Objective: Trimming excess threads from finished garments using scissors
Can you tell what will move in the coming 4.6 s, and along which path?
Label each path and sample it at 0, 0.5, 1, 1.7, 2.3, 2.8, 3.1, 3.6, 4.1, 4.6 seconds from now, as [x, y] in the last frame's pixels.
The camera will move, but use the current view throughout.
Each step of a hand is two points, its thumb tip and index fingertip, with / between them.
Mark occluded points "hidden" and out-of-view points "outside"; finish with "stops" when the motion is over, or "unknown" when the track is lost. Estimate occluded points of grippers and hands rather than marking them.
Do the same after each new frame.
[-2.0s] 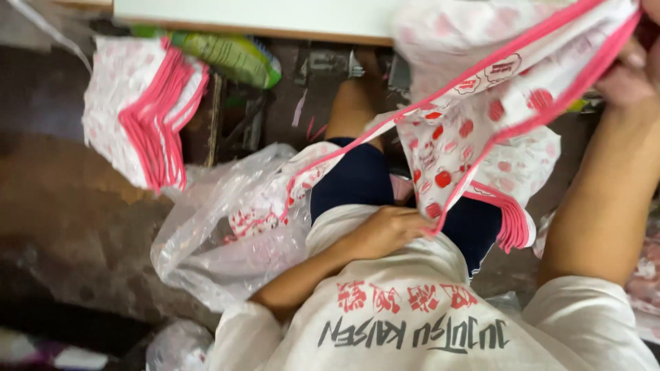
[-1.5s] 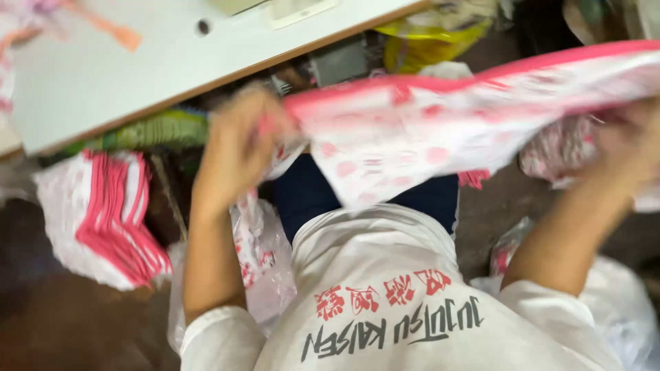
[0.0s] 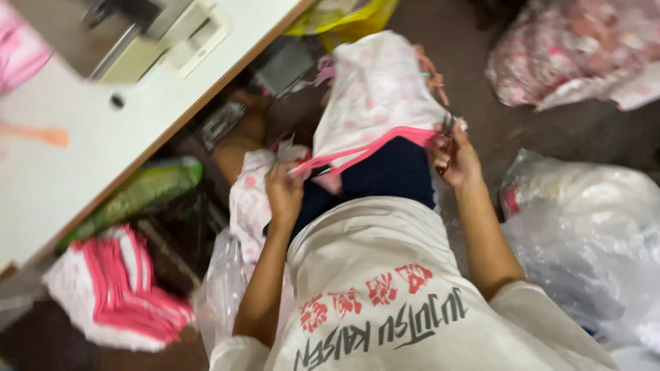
dark thread snips: [447, 134] [332, 163] [247, 215] [264, 139] outside outside outside [473, 141] [466, 132] [480, 123]
white printed garment with pink trim: [371, 103] [344, 102] [344, 102] [344, 102] [344, 102] [344, 102] hidden hidden hidden hidden
white printed garment with pink trim: [253, 196] [248, 202] [243, 184] [255, 182] [253, 108] [342, 108] [363, 83] [389, 85] [385, 87] [380, 90]
white printed garment with pink trim: hidden hidden hidden hidden hidden hidden [236, 281] [252, 177] [249, 180] [244, 184]
left hand: [300, 172]/[298, 168] [310, 167]/[310, 167] [359, 201]/[358, 196] [363, 215]/[361, 219] [329, 214]/[331, 200] [198, 222]/[204, 221] [216, 83]/[212, 96] [327, 158]/[323, 158] [321, 160]/[317, 159] [321, 160]/[317, 157]
right hand: [454, 123]/[435, 133] [325, 148]/[327, 163] [248, 222]/[255, 214] [262, 145]/[259, 142] outside outside outside [470, 129]/[463, 138] [477, 115]/[456, 126] [497, 104]/[475, 118]

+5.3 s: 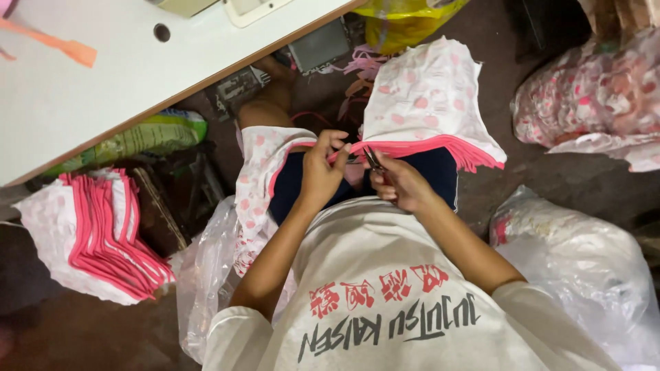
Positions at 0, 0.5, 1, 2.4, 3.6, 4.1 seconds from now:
dark thread snips: [374, 164] [363, 146] [383, 128] [334, 155] [274, 129] [276, 151]
white printed garment with pink trim: [260, 175] [250, 170] [249, 175] [252, 177] [256, 192] [269, 186]
left hand: [348, 147]/[345, 136] [346, 156]/[342, 149] [365, 159]/[357, 144] [322, 159]/[306, 143] [405, 230]/[400, 225] [384, 225]/[384, 233]
right hand: [383, 146]/[376, 164] [363, 135]/[358, 153] [365, 139]/[362, 134] [328, 148]/[330, 159] [278, 147]/[294, 141] [288, 171]/[272, 146]

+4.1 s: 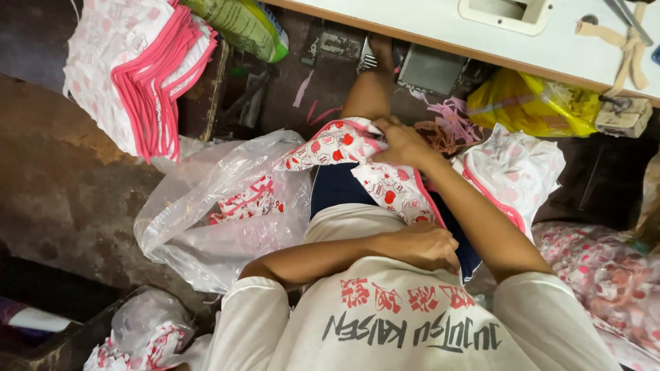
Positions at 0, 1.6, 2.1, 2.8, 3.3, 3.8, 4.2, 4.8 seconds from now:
dark thread snips: [375, 133] hidden outside [511, 275] [540, 270] [456, 195] [394, 154] hidden
white printed garment with pink trim: [371, 160] [611, 154] [619, 214] [521, 193] [519, 184] [523, 194] stops
white printed garment with pink trim: hidden hidden [482, 254] [391, 161] [376, 154] [380, 158] [374, 186] [365, 177]
left hand: [458, 263]/[447, 268] [417, 162]/[412, 161] [607, 165]/[612, 164] [440, 189]/[440, 184] [427, 181]/[425, 173] [446, 211]/[450, 206] [504, 292]/[506, 287] [498, 308]/[492, 303]
right hand: [374, 157]/[374, 126] outside outside [535, 276]/[515, 264] [558, 268]/[531, 257] [466, 187]/[449, 196] [380, 166]/[385, 150] [343, 133]/[345, 129]

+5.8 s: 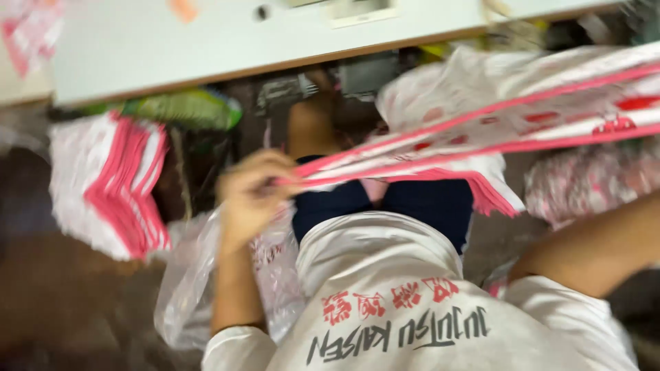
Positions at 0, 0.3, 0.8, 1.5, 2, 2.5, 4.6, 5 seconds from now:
dark thread snips: hidden outside [524, 232] [520, 224] [527, 212] [399, 179] hidden outside
white printed garment with pink trim: [495, 113] [526, 115] [497, 142] [478, 146] [477, 138] [471, 152] stops
white printed garment with pink trim: hidden [356, 193] [331, 169] [327, 168] [317, 167] [314, 176] [467, 115] [545, 99]
left hand: [315, 187]/[308, 184] [418, 77]/[412, 73] [395, 176]/[399, 175] [379, 175]/[383, 173] [365, 172]/[368, 165] [389, 186]/[391, 182] [279, 178]/[281, 175] [443, 87]/[436, 85]
right hand: outside outside [524, 222]/[511, 226] [540, 214]/[519, 216] [546, 205]/[519, 207] [404, 163]/[400, 177] [615, 109]/[616, 84] outside

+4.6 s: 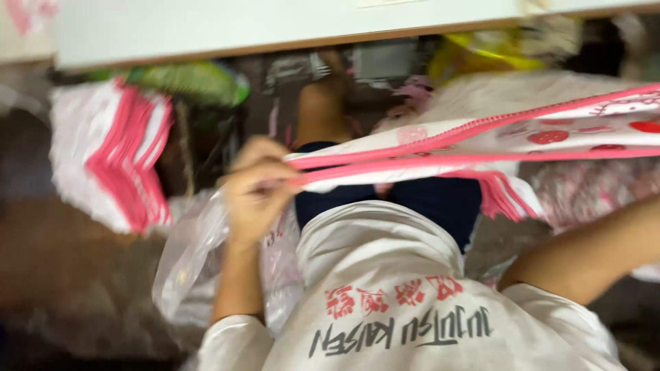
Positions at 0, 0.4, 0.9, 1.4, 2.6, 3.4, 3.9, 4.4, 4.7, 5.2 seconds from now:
dark thread snips: hidden outside [518, 244] [527, 234] [425, 150] [403, 153] [389, 155] [400, 140] [334, 192] [359, 120]
white printed garment with pink trim: [505, 124] [562, 114] [496, 145] [488, 144] stops
white printed garment with pink trim: hidden [403, 234] [354, 150] [347, 153] [313, 156] [312, 167] [307, 168] [314, 162] [353, 212] [322, 174]
left hand: [309, 180]/[309, 176] [503, 100]/[495, 96] [410, 170]/[416, 166] [405, 171]/[409, 166] [402, 158]/[398, 137] [381, 148]/[382, 143] [371, 147]/[371, 147] [391, 165]/[395, 163] [482, 257]/[482, 253] [462, 250]/[461, 247]
right hand: [658, 127]/outside outside [541, 235]/[513, 224] [552, 222]/[530, 224] [407, 153]/[409, 153] [445, 125]/[436, 136] [395, 149]/[385, 164] [406, 133]/[398, 142] [329, 212]/[321, 199] [351, 126]/[361, 126]

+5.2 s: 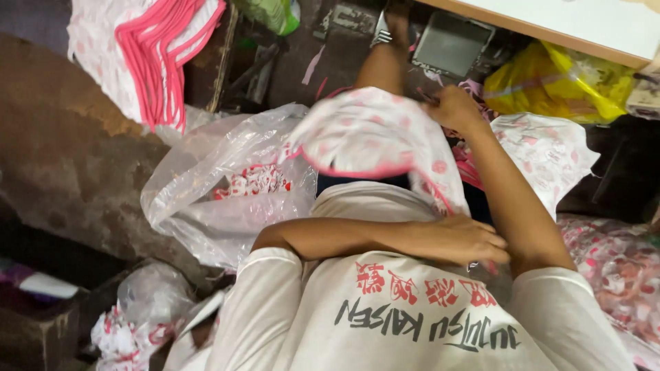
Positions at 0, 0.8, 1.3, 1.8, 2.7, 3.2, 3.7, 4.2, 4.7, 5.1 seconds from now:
dark thread snips: [428, 99] [361, 92] hidden hidden [515, 273] [536, 272] [470, 186] [475, 172] [502, 153] [508, 144]
white printed garment with pink trim: [371, 139] [378, 141] [538, 60] [641, 150] [528, 166] [521, 162] [532, 158] stops
white printed garment with pink trim: hidden hidden hidden hidden [498, 159] [463, 148] [464, 138] [378, 127] [358, 114] [358, 114]
clear plastic bag of garments: [225, 188] [225, 188] [225, 188] [225, 188] [225, 188] [225, 188] [225, 188] [225, 188] [221, 186] [237, 193]
left hand: [496, 267]/[492, 263] [478, 273]/[464, 275] [436, 204]/[454, 187] [420, 124]/[423, 121] [461, 165]/[463, 162] [446, 156]/[449, 146] [462, 162]/[465, 168] [347, 129]/[344, 101] [250, 139]/[244, 124] [278, 191]/[275, 180]
right hand: [418, 102]/[426, 106] [347, 109]/[345, 112] unknown

